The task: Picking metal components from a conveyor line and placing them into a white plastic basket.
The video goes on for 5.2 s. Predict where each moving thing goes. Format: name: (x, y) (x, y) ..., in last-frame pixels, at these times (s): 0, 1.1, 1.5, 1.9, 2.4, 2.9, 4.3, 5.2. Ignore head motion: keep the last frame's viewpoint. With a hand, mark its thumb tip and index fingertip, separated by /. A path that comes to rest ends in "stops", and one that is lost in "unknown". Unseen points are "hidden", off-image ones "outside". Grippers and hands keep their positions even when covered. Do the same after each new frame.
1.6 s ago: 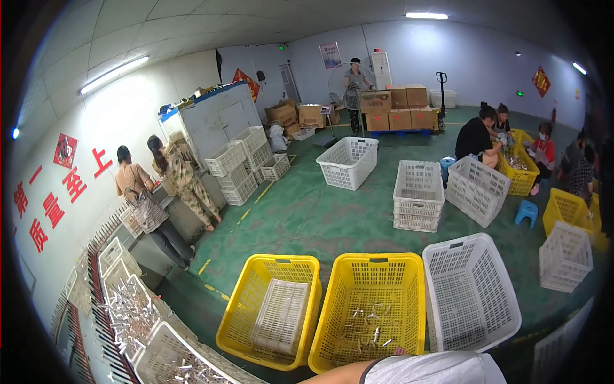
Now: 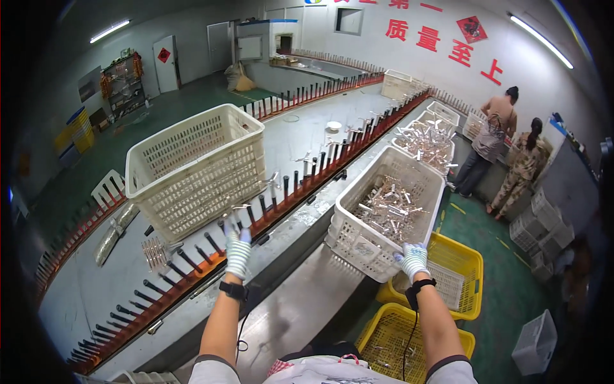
white plastic basket partly filled with metal parts: (389, 211) (381, 210) (378, 210) (371, 207) (382, 209) (381, 208) (386, 211) (387, 208)
first bunch of pronged metal components: hidden (225, 220) (212, 212) (223, 209) (250, 203) (335, 165) hidden hidden
second bunch of pronged metal components: hidden hidden hidden hidden hidden hidden (245, 194) (262, 179)
left hand: (245, 231)/(229, 218) (233, 212)/(230, 203) (210, 208)/(211, 198) (251, 205)/(247, 197) (251, 202)/(248, 195) (325, 189)/(317, 175) (260, 193)/(255, 188) (270, 178)/(265, 172)

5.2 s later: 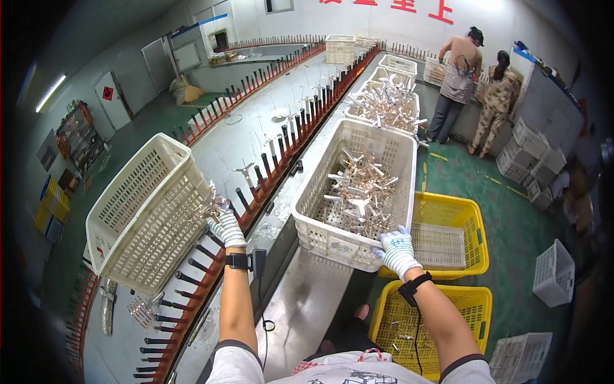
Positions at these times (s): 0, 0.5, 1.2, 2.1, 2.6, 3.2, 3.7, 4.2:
third bunch of pronged metal components: hidden hidden (218, 207) (207, 206) (218, 214) (215, 200) (192, 213) hidden
left hand: (219, 201)/(213, 196) (226, 215)/(220, 208) (235, 221)/(216, 214) (213, 202)/(211, 197) (216, 211)/(212, 206) (215, 195)/(217, 197) (190, 207)/(189, 201) (327, 205)/(310, 187)

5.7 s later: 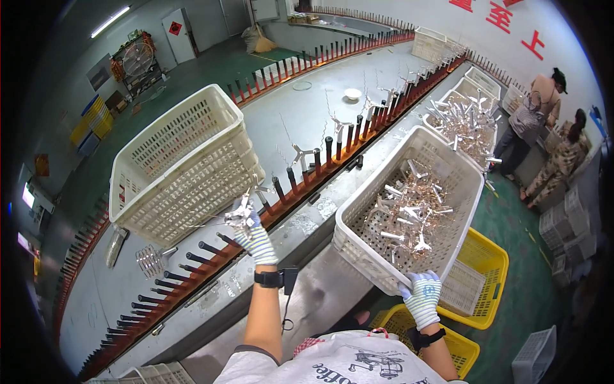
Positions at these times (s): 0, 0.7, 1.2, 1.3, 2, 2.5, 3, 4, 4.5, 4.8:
fourth bunch of pronged metal components: (240, 213) (215, 225) (229, 218) (213, 223) (171, 363) (168, 361) (178, 352) (240, 264) hidden hidden
fifth bunch of pronged metal components: hidden hidden hidden hidden (272, 198) (300, 205) (275, 190) (404, 166) (463, 155) hidden
left hand: (236, 212)/(233, 202) (233, 224)/(225, 218) (234, 217)/(228, 207) (223, 218)/(217, 208) (172, 352)/(177, 347) (169, 351)/(164, 341) (171, 337)/(166, 328) (244, 277)/(248, 260) (365, 244)/(366, 239) (265, 230)/(249, 219)
right hand: (402, 287)/(409, 279) (406, 286)/(413, 278) (392, 280)/(402, 263) (364, 273)/(372, 251) (268, 206)/(267, 197) (302, 204)/(296, 193) (276, 181)/(265, 179) (397, 182)/(403, 164) (469, 154)/(466, 148) (443, 183)/(442, 171)

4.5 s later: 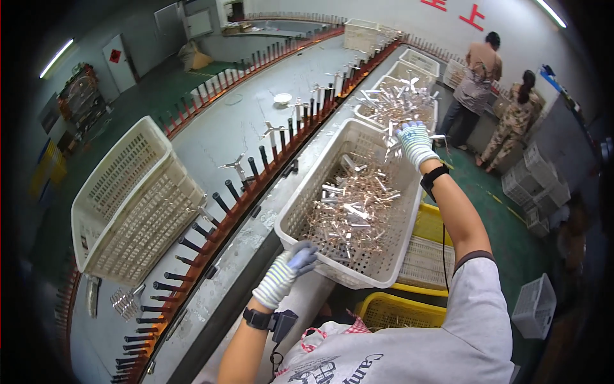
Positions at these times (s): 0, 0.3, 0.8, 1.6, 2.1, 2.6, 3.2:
sixth bunch of pronged metal components: hidden (189, 231) (188, 223) (204, 216) (219, 198) (294, 159) hidden
left hand: (305, 252)/(310, 244) (214, 253)/(198, 245) (193, 228)/(188, 222) (205, 216)/(203, 211) (209, 204)/(209, 193) (298, 176)/(285, 145) (210, 200)/(209, 199)
right hand: (407, 138)/(403, 133) (380, 175)/(377, 163) (373, 264)/(372, 255) (367, 265)/(368, 259) stops

